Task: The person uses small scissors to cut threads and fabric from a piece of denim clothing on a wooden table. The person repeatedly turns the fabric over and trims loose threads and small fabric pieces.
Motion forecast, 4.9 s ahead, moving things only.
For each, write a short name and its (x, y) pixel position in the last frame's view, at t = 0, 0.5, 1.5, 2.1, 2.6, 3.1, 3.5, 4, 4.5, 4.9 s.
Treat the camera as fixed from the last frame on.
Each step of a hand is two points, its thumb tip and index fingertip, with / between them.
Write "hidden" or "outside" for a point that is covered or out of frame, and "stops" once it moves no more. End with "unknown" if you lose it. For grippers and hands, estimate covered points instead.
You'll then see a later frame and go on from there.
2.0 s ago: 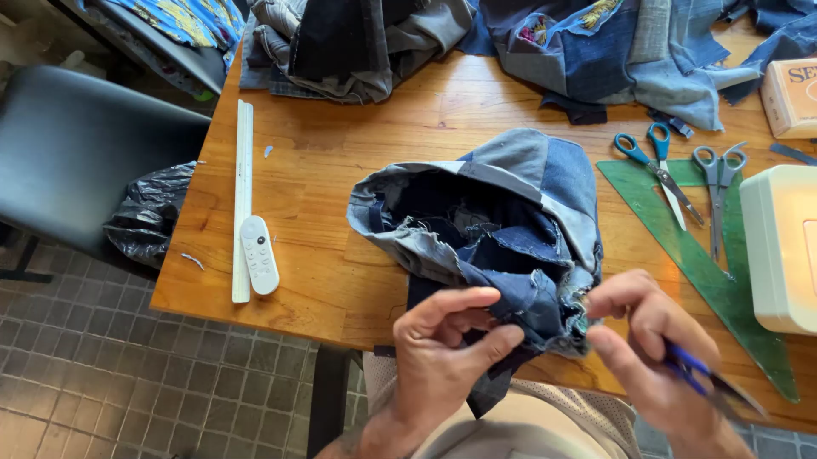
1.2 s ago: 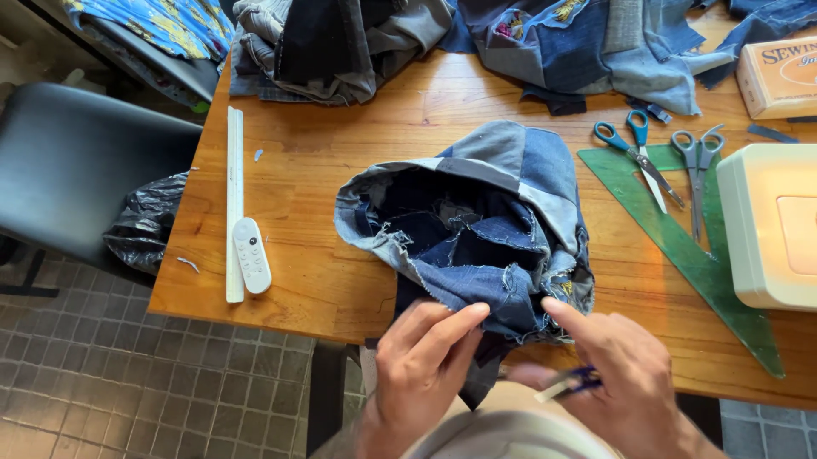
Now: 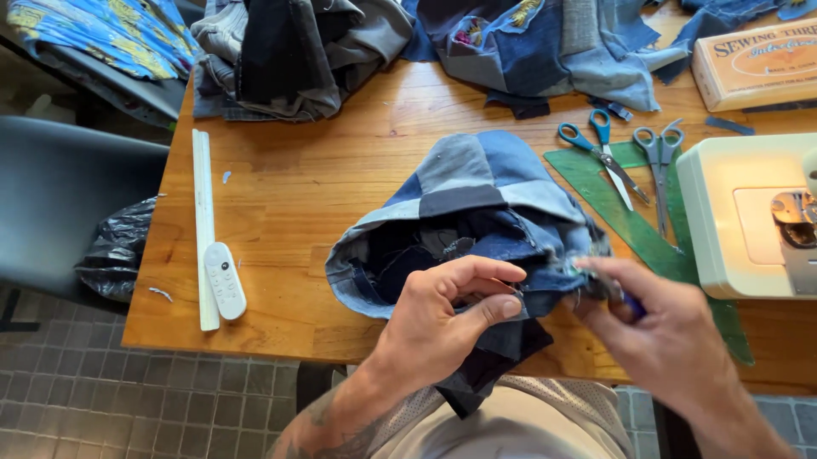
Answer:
patchwork denim garment: (466, 223) (455, 149) (372, 208) (373, 219) (387, 236) (391, 242) (393, 245) (398, 248) (395, 249) (391, 252)
blue thread snips: (615, 296) (568, 232) (568, 285) (509, 320) (544, 296) (548, 269) (555, 287) (546, 384) (537, 381) (536, 382)
stack of denim scraps: (492, 360) (492, 360) (552, 231) (571, 215) stops
left hand: (519, 306)/(523, 280) (528, 277)/(512, 269) (293, 257)/(325, 227) (425, 275)/(438, 271) (452, 337)/(389, 339) (442, 305)/(444, 262) (433, 302)/(440, 298) (427, 328)/(429, 305) (477, 335)/(456, 295) (446, 313)/(440, 282)
right hand: (580, 315)/(573, 272) (509, 203)/(473, 177) (594, 291)/(554, 253) (497, 287)/(477, 272) (500, 292)/(504, 306) (506, 276)/(513, 297) (508, 290)/(512, 309) (509, 321)/(501, 311) (507, 322)/(492, 310) (496, 359)/(504, 323)

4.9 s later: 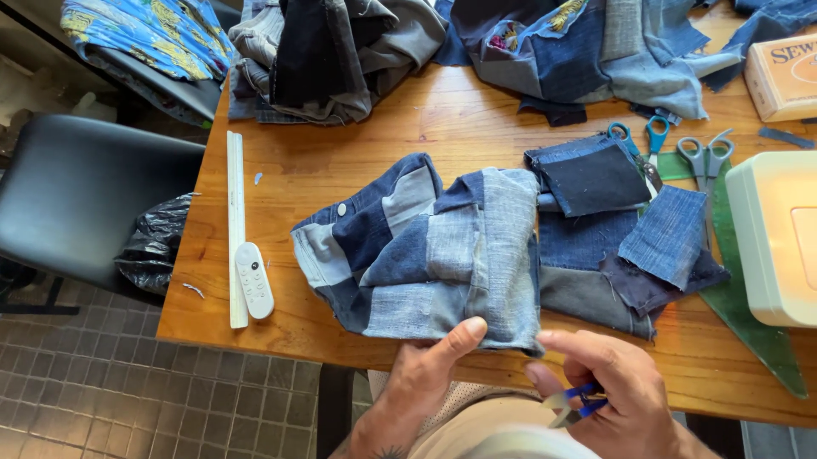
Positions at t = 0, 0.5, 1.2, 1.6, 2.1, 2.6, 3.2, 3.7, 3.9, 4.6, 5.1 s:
patchwork denim garment: (424, 258) (431, 255) (436, 244) (435, 247) (433, 248) (431, 251) (432, 247) (429, 240) (431, 238) (440, 230) (452, 233)
blue thread snips: (574, 402) (595, 357) (619, 308) (604, 323) (577, 379) (599, 303) (540, 364) (561, 341) (601, 308) (598, 283) (600, 267)
left hand: (478, 322)/(472, 290) (465, 302)/(444, 262) (471, 303)/(463, 272) (472, 317)/(455, 280) (496, 314)/(510, 327) (507, 318)/(509, 288) (486, 293)/(486, 308) (480, 275)/(485, 304) (509, 329)/(528, 326) (538, 280)/(532, 283) (524, 269)/(537, 274)
right hand: (531, 373)/(541, 337) (560, 330)/(558, 322) (596, 297)/(588, 292) (587, 322)/(580, 301) (554, 346)/(562, 321) (549, 301)/(556, 320) (499, 332)/(532, 331) (548, 303)/(530, 263) (554, 279)/(580, 313) (540, 298)/(574, 311) (559, 270)/(593, 296)

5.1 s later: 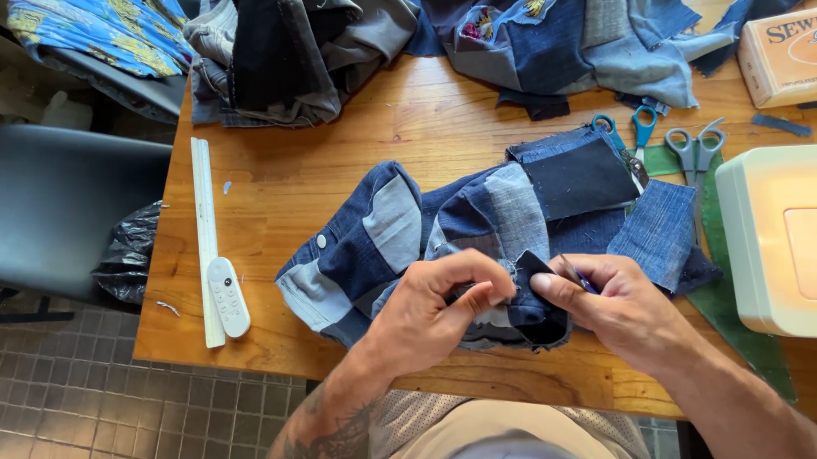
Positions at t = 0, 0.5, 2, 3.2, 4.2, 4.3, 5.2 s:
blue thread snips: (578, 278) (607, 315) hidden hidden hidden hidden hidden
left hand: (495, 288)/(508, 295) (521, 330)/(522, 300) (523, 350)/(541, 304) (522, 361)/(549, 308) (518, 367)/(547, 311) (518, 369)/(547, 310) (515, 376)/(551, 310)
right hand: (536, 282)/(571, 308) (593, 340)/(600, 296) (577, 325)/(533, 300) (562, 333)/(525, 313) (584, 322)/(540, 305) (584, 330)/(542, 309) (579, 334)/(546, 319)

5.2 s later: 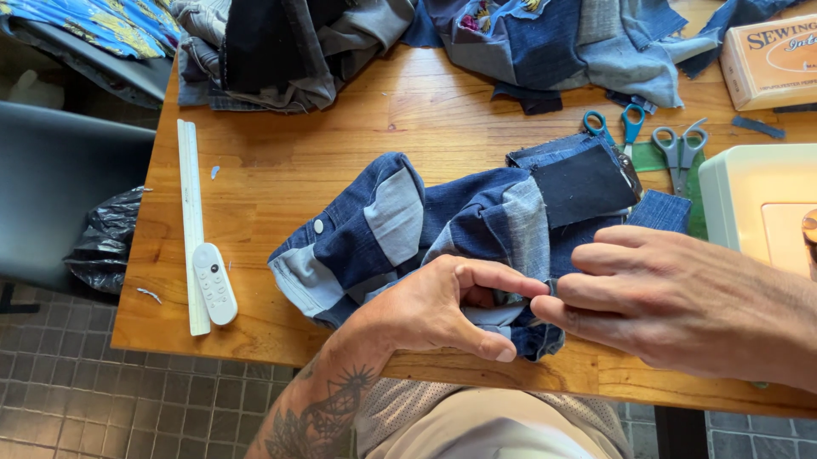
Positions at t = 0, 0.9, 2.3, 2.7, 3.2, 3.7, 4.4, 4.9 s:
blue thread snips: hidden hidden (586, 294) (535, 385) (543, 392) (571, 327) (550, 311) (545, 308)
left hand: (512, 358)/(547, 296) (513, 363)/(549, 298) (492, 316)/(523, 277) (510, 308)/(510, 271) (515, 286)/(499, 312) (516, 293)/(499, 319) (522, 284)/(503, 310) (520, 283)/(501, 309)
right hand: (576, 317)/(544, 302) (575, 333)/(537, 309) (545, 330)/(576, 277) (520, 345)/(516, 321) (525, 337)/(528, 319) (576, 343)/(556, 330) (558, 308)/(596, 342) (555, 304)/(590, 342)

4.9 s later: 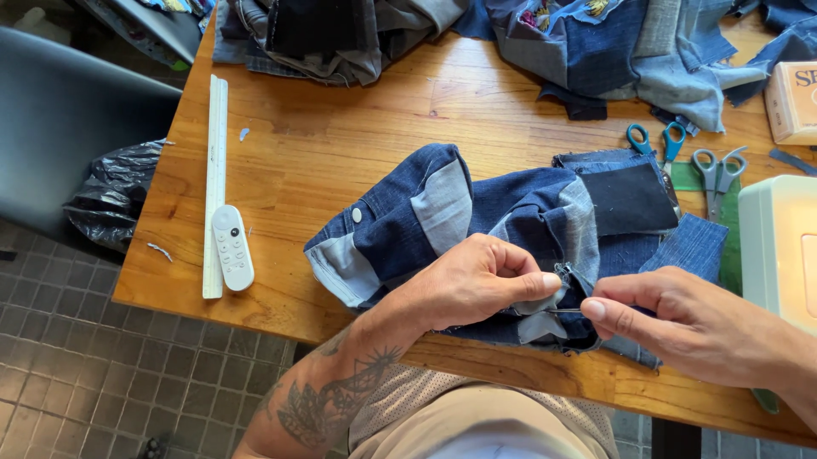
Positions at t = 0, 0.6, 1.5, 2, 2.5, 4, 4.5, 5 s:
patchwork denim garment: (453, 227) (454, 225) (454, 227) (453, 227) (453, 227) (480, 242) (482, 240) (476, 240)
blue thread snips: (574, 310) (574, 310) (565, 313) (562, 314) (566, 312) (624, 277) (649, 326) (611, 342)
left hand: (560, 282)/(536, 306) (562, 283)/(531, 308) (563, 285)/(530, 310) (562, 282)/(530, 307) (561, 279)/(531, 299) (587, 356)/(574, 300) (588, 345)/(600, 307) (580, 361)/(596, 308)
right hand: (587, 307)/(615, 349) (586, 311)/(613, 347) (578, 314)/(616, 348) (578, 311)/(613, 348) (577, 311)/(614, 347) (613, 302)/(642, 323) (669, 352)/(645, 324) (632, 350)/(622, 377)

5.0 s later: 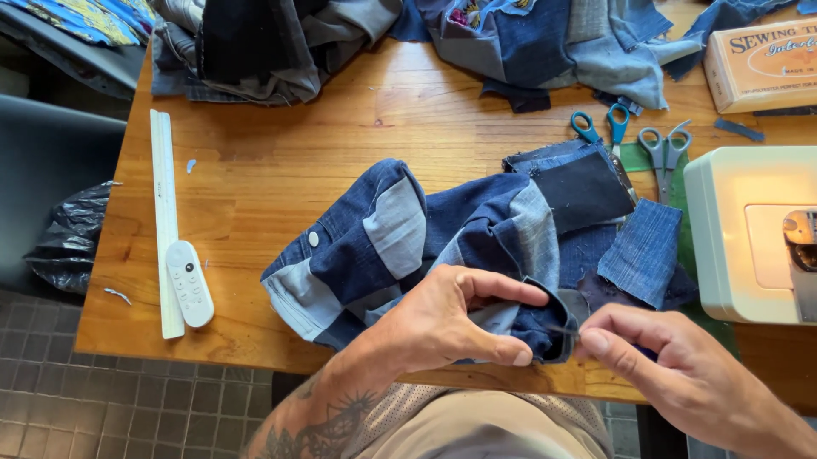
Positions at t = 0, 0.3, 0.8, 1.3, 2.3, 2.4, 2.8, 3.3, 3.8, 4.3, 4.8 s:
patchwork denim garment: (419, 249) (419, 259) (495, 238) (502, 273) (505, 259) (509, 256) (518, 246) stops
blue thread snips: (571, 333) (579, 319) (676, 217) (425, 150) (616, 348) (585, 361) (568, 328) (562, 312) (558, 310) (557, 311) (551, 309)
left hand: (527, 360)/(546, 302) (509, 298)/(517, 264) (457, 317)/(440, 288) (456, 314)/(442, 309) (458, 292)/(483, 273) (464, 293)/(488, 278) (489, 286)/(511, 280) (495, 286)/(526, 277) (495, 287)/(526, 282) (498, 296)/(535, 281) (488, 297)/(524, 276)
right hand: (590, 339)/(585, 366) (527, 345)/(568, 309) (645, 234)/(635, 211) (440, 185)/(437, 157) (645, 335)/(620, 362) (633, 357)/(606, 367) (598, 347)/(581, 366) (585, 330)/(590, 359) (577, 328)/(590, 377) (577, 335)/(591, 375) (573, 324)/(583, 367)

